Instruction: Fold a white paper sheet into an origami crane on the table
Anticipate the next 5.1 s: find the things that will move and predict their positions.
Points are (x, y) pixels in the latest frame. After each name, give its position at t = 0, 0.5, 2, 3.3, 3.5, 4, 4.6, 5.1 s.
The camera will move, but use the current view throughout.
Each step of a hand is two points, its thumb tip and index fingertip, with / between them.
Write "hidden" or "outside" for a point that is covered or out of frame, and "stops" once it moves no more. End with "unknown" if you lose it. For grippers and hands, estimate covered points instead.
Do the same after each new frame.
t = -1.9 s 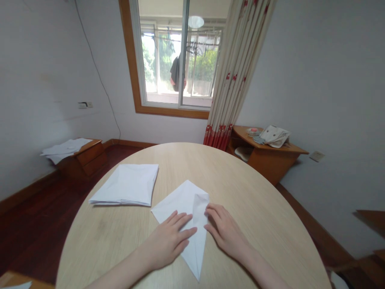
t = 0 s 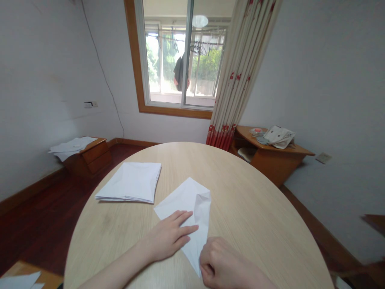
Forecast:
white origami paper sheet: (189, 218) (189, 219) (189, 214) (190, 209) (190, 209) (186, 216) (180, 236) (179, 242)
left hand: (188, 238)/(199, 229) (187, 238)/(199, 229) (197, 273)/(199, 232) (190, 228)/(193, 234) (187, 223)/(185, 238) (187, 227)/(192, 216) (181, 239)/(200, 234) (193, 237)/(200, 247)
right hand: (210, 268)/(212, 278) (211, 279)/(215, 282) (209, 228)/(204, 226) (214, 218)/(216, 228) (214, 218)/(216, 227) (209, 222)/(214, 229) (205, 240)/(211, 242) (202, 245)/(207, 239)

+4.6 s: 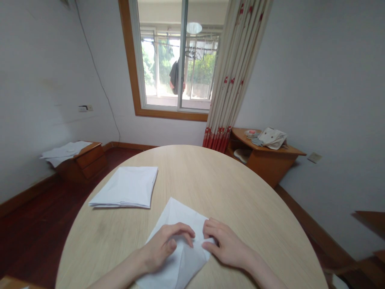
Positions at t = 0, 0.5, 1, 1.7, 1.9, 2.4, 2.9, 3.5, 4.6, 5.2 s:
white origami paper sheet: (177, 241) (176, 248) (177, 258) (181, 263) (181, 263) (181, 262) (181, 261) (181, 259) stops
left hand: (177, 244)/(196, 238) (190, 242)/(197, 251) (198, 268)/(202, 273) (194, 270)/(203, 256) (195, 270)/(203, 255) (195, 268)/(204, 252) (195, 263)/(204, 250) (192, 263)/(203, 250) stops
right hand: (203, 244)/(209, 246) (200, 249)/(205, 243) (201, 239)/(204, 243) (204, 238)/(205, 241) (204, 237)/(204, 239) (204, 237)/(204, 239) (205, 232)/(202, 218) (209, 219)/(213, 224) (214, 250)/(220, 257) (214, 239)/(220, 248)

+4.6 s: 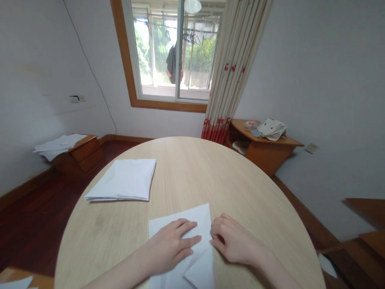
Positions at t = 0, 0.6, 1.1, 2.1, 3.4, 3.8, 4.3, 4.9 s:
white origami paper sheet: (182, 247) (181, 247) (182, 247) (181, 248) (183, 233) (187, 228) (191, 226) (191, 224)
left hand: (192, 252)/(203, 240) (192, 252)/(204, 240) (186, 250)/(204, 240) (198, 255)/(205, 243) (190, 253)/(195, 224) (186, 244)/(193, 221) (183, 234)/(191, 216) (182, 236)/(191, 213)
right hand: (213, 240)/(220, 247) (213, 229)/(220, 238) (212, 216)/(218, 222) (210, 204)/(214, 211) (203, 214)/(198, 203) (204, 216)/(196, 213) (210, 214)/(201, 211) (206, 230)/(196, 215)

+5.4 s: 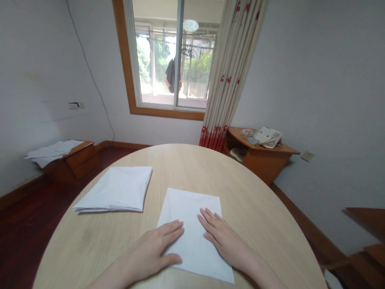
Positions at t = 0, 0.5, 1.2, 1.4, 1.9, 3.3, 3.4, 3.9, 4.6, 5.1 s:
white origami paper sheet: (192, 230) (195, 224) (194, 218) (193, 216) (193, 215) (185, 221) (185, 221) (184, 223) (181, 228) (179, 226)
left hand: (180, 261)/(187, 230) (178, 254)/(189, 235) (178, 236)/(179, 240) (174, 232)/(176, 236) (171, 230)/(174, 234) (182, 253)/(189, 248) (182, 254)/(190, 248) (183, 255)/(188, 240) (186, 269)/(193, 243) (184, 261)/(190, 238)
right hand: (203, 233)/(195, 216) (202, 234)/(190, 230) outside/(191, 238) outside/(189, 239) (201, 250)/(191, 244) (202, 228)/(197, 225) (202, 227)/(198, 228) (199, 228)/(193, 220) (197, 225)/(194, 204) (198, 227)/(199, 202)

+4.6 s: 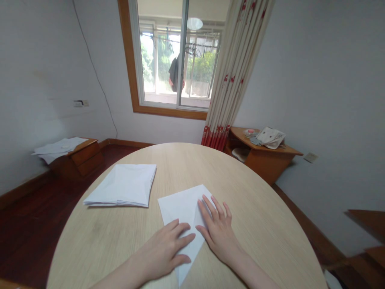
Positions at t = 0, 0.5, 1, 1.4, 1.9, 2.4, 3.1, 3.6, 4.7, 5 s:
left hand: (191, 262)/(197, 238) (188, 255)/(194, 233) (187, 249)/(194, 231) (185, 242)/(193, 230) (186, 241)/(193, 230) (185, 241)/(194, 230) (185, 242)/(193, 230) (186, 241)/(194, 231) (189, 269)/(192, 229) outside/(199, 238)
right hand: (201, 221)/(198, 201) (202, 223)/(204, 199) (202, 221)/(201, 200) (204, 223)/(206, 229) (204, 229)/(206, 237) (205, 239)/(207, 247) (202, 266)/(203, 275) (201, 278)/(203, 283) (207, 226)/(194, 221) (205, 231)/(201, 235)

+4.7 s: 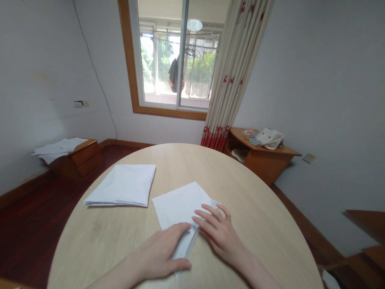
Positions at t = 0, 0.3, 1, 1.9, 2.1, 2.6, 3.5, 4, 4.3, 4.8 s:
white origami paper sheet: (184, 217) (186, 216) (188, 211) (181, 221) (178, 228) (174, 233) (174, 248) stops
left hand: (187, 267)/(190, 228) (191, 287)/(197, 237) (189, 249)/(193, 237) (181, 229)/(177, 239) (182, 232)/(177, 245) (180, 246)/(194, 239) (193, 263)/(198, 263) (188, 263)/(202, 253) (188, 263)/(203, 252) (189, 260)/(201, 250)
right hand: (205, 225)/(193, 220) (203, 230)/(199, 234) (205, 228)/(201, 233) (204, 222)/(209, 229) (202, 225)/(206, 232) (201, 233)/(204, 237) (197, 242)/(200, 244) (201, 239)/(203, 239) stops

